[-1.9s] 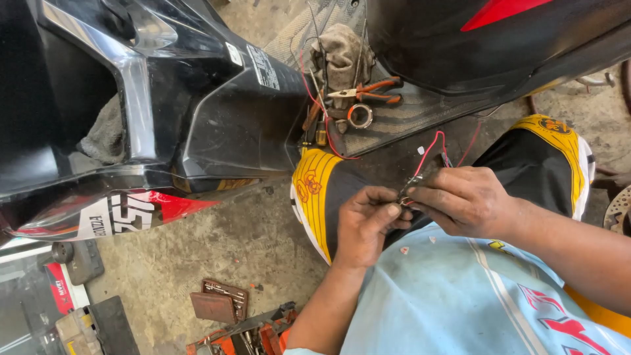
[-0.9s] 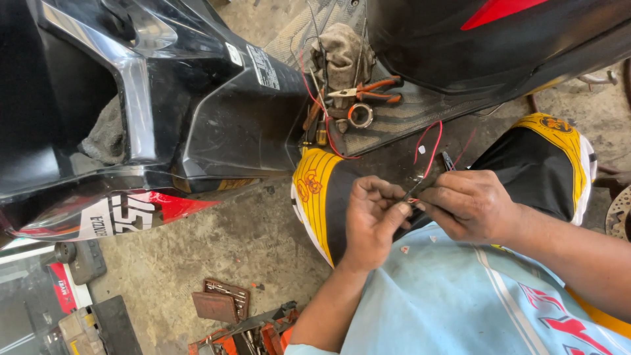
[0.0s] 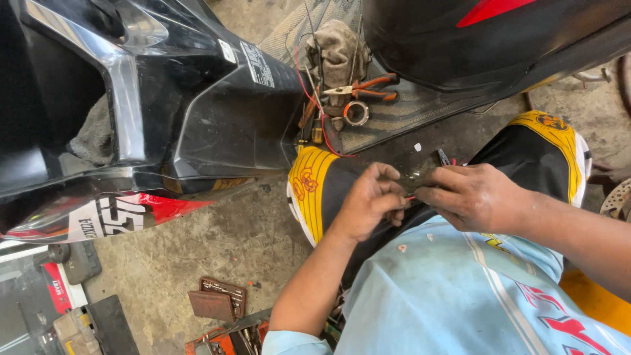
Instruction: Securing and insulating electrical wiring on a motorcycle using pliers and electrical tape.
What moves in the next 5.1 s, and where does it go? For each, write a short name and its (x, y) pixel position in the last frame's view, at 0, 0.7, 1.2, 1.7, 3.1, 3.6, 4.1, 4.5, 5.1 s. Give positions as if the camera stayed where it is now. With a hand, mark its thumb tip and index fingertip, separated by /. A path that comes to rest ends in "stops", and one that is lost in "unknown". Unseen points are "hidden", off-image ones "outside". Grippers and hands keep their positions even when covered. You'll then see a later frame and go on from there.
red wires with small black connector: (410, 196) (414, 196) (417, 195) (418, 189) (425, 222) (427, 210) (428, 206) (430, 224) (425, 212)
left hand: (406, 200)/(396, 178) (412, 205)/(391, 175) (411, 200)/(400, 175) (408, 194)/(397, 171) (424, 235)/(426, 214) (398, 207)/(422, 190) (426, 213)/(423, 210) (422, 217)/(435, 219) (423, 221)/(424, 219)
right hand: (432, 199)/(419, 194) (421, 195)/(426, 204) (429, 195)/(434, 191) (419, 195)/(422, 197) (440, 227)/(433, 223) (434, 212)/(433, 207) (433, 200)/(439, 208) (435, 229)/(432, 222) (427, 210)/(440, 213)

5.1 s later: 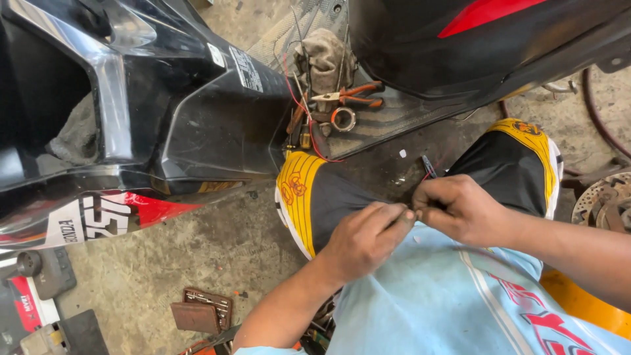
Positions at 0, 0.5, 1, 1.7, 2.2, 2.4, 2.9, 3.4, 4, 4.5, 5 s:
red wires with small black connector: (412, 213) (411, 211) (416, 227) (417, 217) (420, 224) (419, 222) (409, 233) (374, 229) (343, 223) (381, 187) (370, 198)
orange-handled needle-nose pliers: (346, 96) (346, 96) (346, 96) (346, 96) (346, 96) (346, 96) (346, 96) (346, 96) (373, 87) (552, 175) (427, 187)
left hand: (410, 222)/(411, 220) (415, 222)/(409, 207) (404, 211)/(415, 231) (407, 209)/(422, 233) (418, 232)/(429, 222) (419, 235)/(425, 224) (407, 245)/(402, 227) (388, 234)/(379, 223) (347, 228)/(341, 219) (373, 182)/(390, 185) (358, 190)/(381, 193)
right hand: (413, 212)/(426, 214) (418, 213)/(417, 209) (424, 232)/(419, 227) (426, 219)/(427, 214) (420, 223)/(430, 228) (424, 218)/(431, 228) (428, 243)/(415, 232) (389, 191)/(393, 190) (395, 95)/(392, 80) (545, 213)/(523, 192) (438, 202)/(431, 184)

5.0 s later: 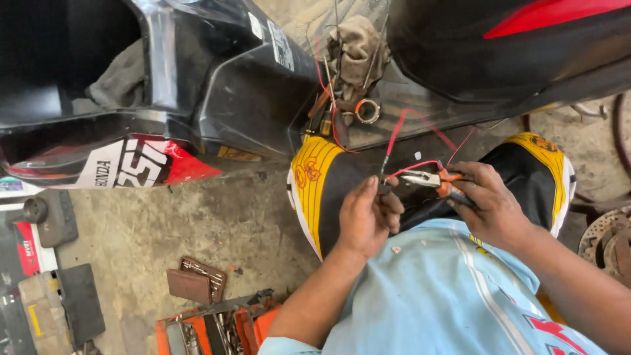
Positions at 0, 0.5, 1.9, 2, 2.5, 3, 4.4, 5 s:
red wires with small black connector: (384, 186) (384, 197) (389, 193) (388, 186) (381, 177) (393, 202) (396, 216) (396, 206)
orange-handled needle-nose pliers: (444, 181) (425, 186) (430, 200) (429, 199) (428, 195) (433, 191) (437, 191) (433, 195)
left hand: (374, 177)/(395, 183) (373, 184)/(396, 201) (398, 199)/(389, 186) (392, 191)/(387, 181) (383, 186)/(381, 181) (390, 196)/(394, 199) (395, 207)/(394, 216) (397, 213)/(395, 207)
right hand: (450, 200)/(445, 182) (450, 197)/(437, 181) (448, 211)/(445, 212) (446, 215)/(443, 212) (454, 223)/(429, 202) (464, 196)/(445, 190) (460, 191)/(459, 182) (466, 190)/(465, 195)

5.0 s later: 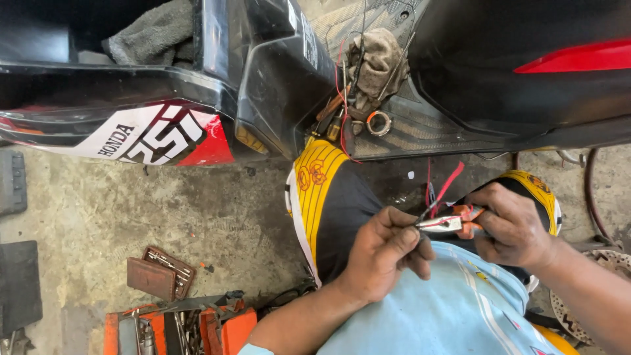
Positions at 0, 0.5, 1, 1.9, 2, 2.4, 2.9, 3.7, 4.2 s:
red wires with small black connector: (415, 227) (410, 219) (412, 236) (405, 224) (405, 225) (408, 228) (409, 225) (404, 219) (380, 194)
orange-handled needle-nose pliers: (464, 222) (453, 223) (465, 221) (462, 221) (462, 223) (464, 223) (459, 225) (454, 230) (439, 221)
left hand: (417, 234)/(413, 227) (419, 235)/(405, 220) (406, 228)/(415, 229) (397, 220)/(402, 221) (399, 220)/(404, 225) (402, 223)/(409, 225) (404, 223)/(407, 222) (412, 230)/(399, 212) (388, 202)/(379, 190)
right hand: (484, 220)/(482, 225) (459, 225)/(456, 229) (474, 226)/(473, 216) (482, 231)/(460, 229) (481, 229)/(463, 221) (483, 225)/(471, 222) (481, 233)/(461, 230) (471, 240)/(461, 240) (474, 254)/(444, 222)

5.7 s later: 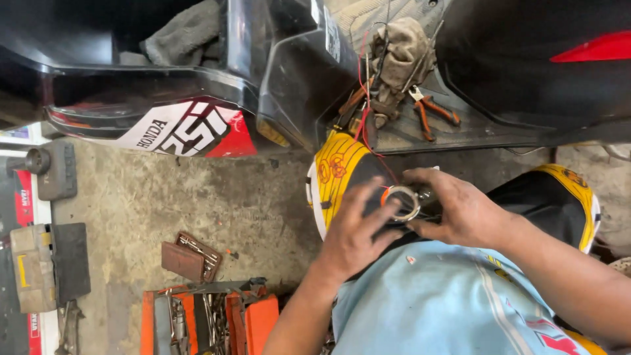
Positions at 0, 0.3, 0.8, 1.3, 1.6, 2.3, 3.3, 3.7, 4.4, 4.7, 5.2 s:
red wires with small black connector: (385, 172) (385, 172) (385, 172) (385, 172) (385, 172) (385, 172) (357, 208) (431, 232) (439, 242) (434, 234) (434, 241)
roll of electrical tape: (400, 204) (423, 215) (451, 226) outside outside (508, 177) (403, 135) stops
strip of black electrical tape: hidden hidden (520, 211) hidden hidden hidden (415, 220) (479, 268) (462, 264) (454, 252) (455, 249)
left hand: (403, 231)/(397, 201) (431, 241)/(426, 224) (474, 241)/(435, 240) outside unknown
right hand: (414, 226)/(408, 176) (446, 207)/(446, 210) (602, 193)/(580, 197) unknown

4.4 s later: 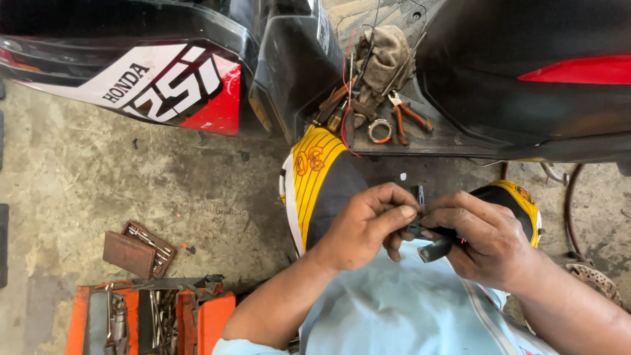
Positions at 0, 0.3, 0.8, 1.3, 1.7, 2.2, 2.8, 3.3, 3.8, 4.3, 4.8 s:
red wires with small black connector: (414, 228) (413, 220) (451, 226) (525, 223) (591, 164) (510, 160) (541, 165) (621, 168) hidden outside outside
strip of black electrical tape: (436, 248) (429, 237) (429, 235) (417, 205) hidden hidden hidden hidden hidden hidden hidden
left hand: (414, 212)/(417, 216) (417, 236)/(421, 202) (412, 234)/(413, 216) (406, 226)/(409, 222) (380, 193)/(381, 187) (368, 185)/(370, 184) (382, 188)/(383, 189) (389, 186)/(387, 186) (406, 221)/(403, 213) (402, 209)/(396, 202) (424, 189)/(423, 183)
right hand: (443, 223)/(428, 221) (425, 220)/(425, 219) (413, 231)/(421, 232) (430, 194)/(430, 191) (400, 247)/(388, 223) (407, 214)/(410, 186) (412, 198)/(401, 196) (426, 204)/(412, 188) (415, 220)/(399, 194) (437, 204)/(425, 198) (435, 201)/(449, 208)

